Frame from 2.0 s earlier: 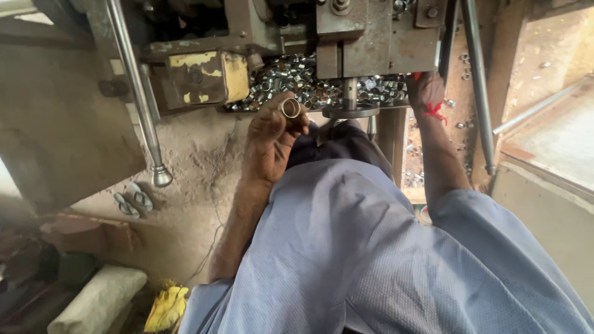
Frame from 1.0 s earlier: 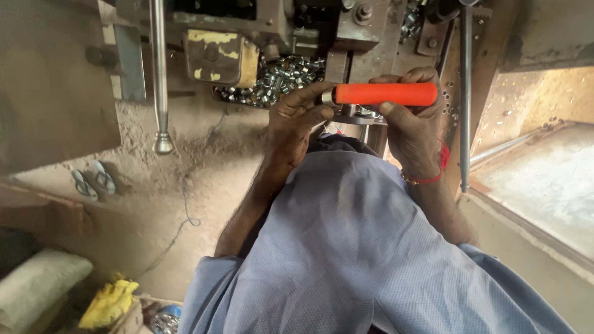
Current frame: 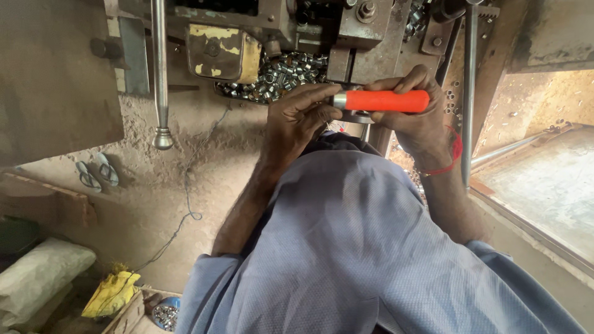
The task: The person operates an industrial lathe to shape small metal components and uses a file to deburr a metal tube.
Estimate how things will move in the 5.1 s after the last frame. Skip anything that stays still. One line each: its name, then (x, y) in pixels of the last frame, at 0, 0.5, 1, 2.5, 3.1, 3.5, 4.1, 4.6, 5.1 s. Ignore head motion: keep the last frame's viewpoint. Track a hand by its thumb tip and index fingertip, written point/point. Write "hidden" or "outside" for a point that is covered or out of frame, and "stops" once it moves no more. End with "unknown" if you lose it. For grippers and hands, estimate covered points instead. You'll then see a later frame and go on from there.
small metal ring: (340, 100) (334, 121) (335, 137) hidden hidden hidden hidden hidden hidden
orange-handled file: (384, 101) (373, 116) (370, 132) (395, 113) (387, 86) stops
left hand: (335, 110)/(336, 87) (343, 133)/(340, 109) (342, 148)/(340, 129) (253, 164)/(232, 160) (266, 174)/(249, 176) (264, 180)/(251, 184) (271, 165)/(258, 166) (271, 158)/(258, 157) (276, 146)/(262, 141)
right hand: (374, 115)/(398, 91) (370, 123)/(387, 106) (384, 125)/(391, 119) (393, 94)/(406, 76) outside outside outside outside outside

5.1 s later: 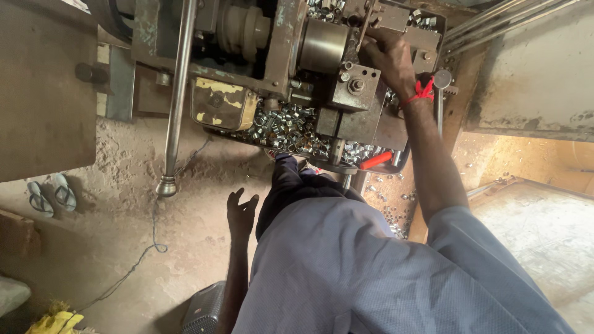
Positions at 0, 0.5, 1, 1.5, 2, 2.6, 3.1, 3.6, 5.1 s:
long steel lever with knob: (181, 74) (181, 74) (181, 74) (181, 74) (181, 74) (181, 74) (181, 74) (229, 50) (159, 64)
lathe handwheel: (333, 167) (333, 167) (333, 167) (333, 167) (333, 167) (333, 167) (333, 167) (368, 167) (342, 190)
left hand: (256, 197)/(241, 188) (262, 191)/(247, 180) (271, 181)/(258, 167) (263, 198)/(250, 188) (243, 241)/(236, 240) (225, 245)/(222, 246) (175, 207)/(174, 189) (264, 180)/(224, 128) (29, 171)/(41, 145)
right hand: (365, 42)/(364, 28) (357, 49)/(351, 48) (382, 62)/(378, 48) (372, 49)/(371, 41) (348, 180)/(352, 175) (339, 181)/(338, 177) (356, 185)/(354, 183) (348, 161)/(347, 158) (336, 206)/(339, 208)

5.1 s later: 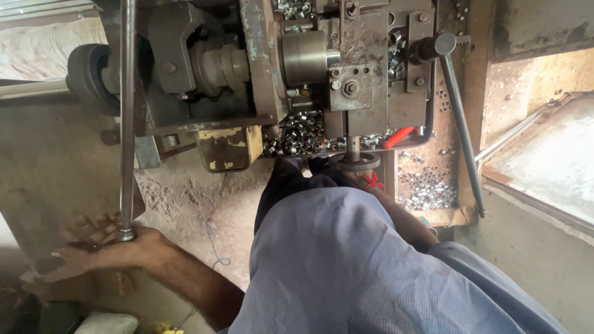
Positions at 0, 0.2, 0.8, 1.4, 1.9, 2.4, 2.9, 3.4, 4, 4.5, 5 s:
long steel lever with knob: (128, 116) (128, 112) (130, 138) stops
lathe handwheel: (355, 161) (354, 163) (366, 176) (360, 173) (361, 173) (361, 169) (361, 171) (361, 166) (361, 172) stops
left hand: (63, 254)/(67, 225) (59, 251)/(52, 234) (58, 249)/(43, 244) (61, 240)/(47, 238) (52, 250)/(51, 235) (52, 240)/(48, 232) (55, 241)/(41, 235) (57, 240)/(43, 234) (56, 243)/(42, 239) (56, 243)/(45, 237) (55, 242)/(55, 236)
right hand: (352, 179)/(357, 179) (350, 178)/(354, 179) (339, 177)/(346, 180) (337, 186)/(334, 186) (345, 192)/(342, 196) (372, 187)/(370, 194) (345, 195)/(344, 199) (403, 170)/(374, 186) (405, 169)/(383, 193) (406, 168)/(382, 189) (367, 179)/(365, 179)

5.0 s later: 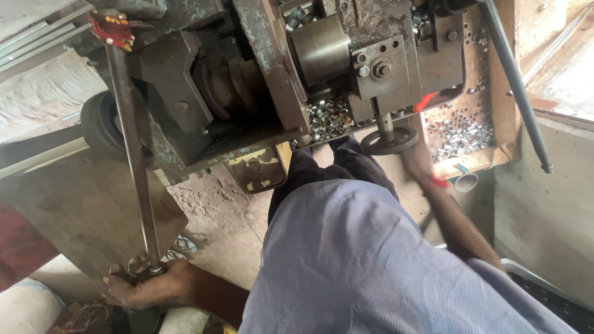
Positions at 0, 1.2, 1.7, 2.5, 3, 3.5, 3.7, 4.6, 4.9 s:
left hand: (109, 281)/(107, 272) (108, 281)/(94, 276) (107, 281)/(95, 277) (111, 280)/(101, 275) (103, 286)/(97, 275) (106, 283)/(92, 277) (106, 283)/(93, 277) (107, 282)/(97, 276) (107, 283)/(99, 274)
right hand: (394, 141)/(391, 140) (385, 153)/(379, 161) (438, 127)/(414, 154) (384, 160)/(382, 164) (372, 157)/(372, 149) (394, 149)/(386, 152) (432, 130)/(405, 142) (367, 150)/(370, 148) (387, 162)/(383, 165)

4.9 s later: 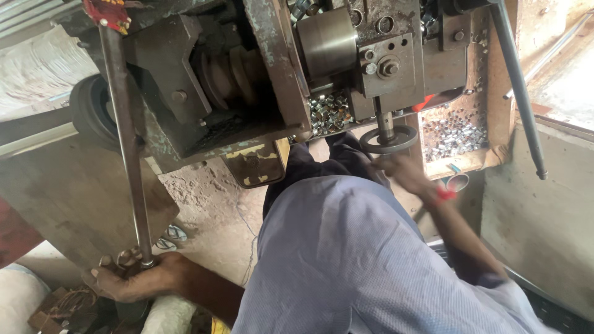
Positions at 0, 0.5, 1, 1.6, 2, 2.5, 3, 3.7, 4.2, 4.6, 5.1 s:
right hand: (384, 157)/(379, 160) (364, 152)/(359, 144) (396, 140)/(384, 144) (434, 123)/(411, 151) (402, 137)/(392, 151) (386, 155)/(380, 157) (366, 154)/(364, 155) (432, 124)/(404, 138) (413, 133)/(395, 153) (401, 147)/(395, 150) (372, 140)/(373, 135)

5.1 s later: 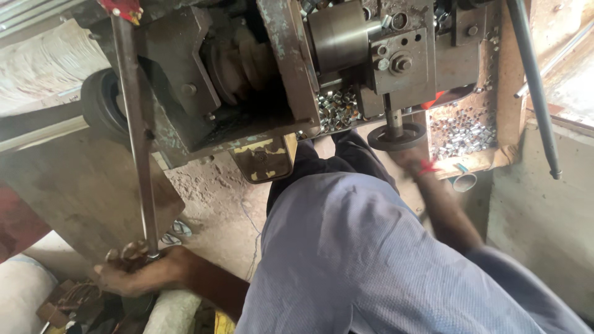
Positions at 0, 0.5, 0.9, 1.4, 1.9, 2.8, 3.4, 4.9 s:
right hand: (379, 139)/(381, 134) (381, 153)/(378, 154) (445, 124)/(415, 138) (419, 134)/(403, 145) (392, 154)/(387, 160) (388, 151)/(382, 155) (445, 125)/(423, 153) (379, 154)/(376, 149)

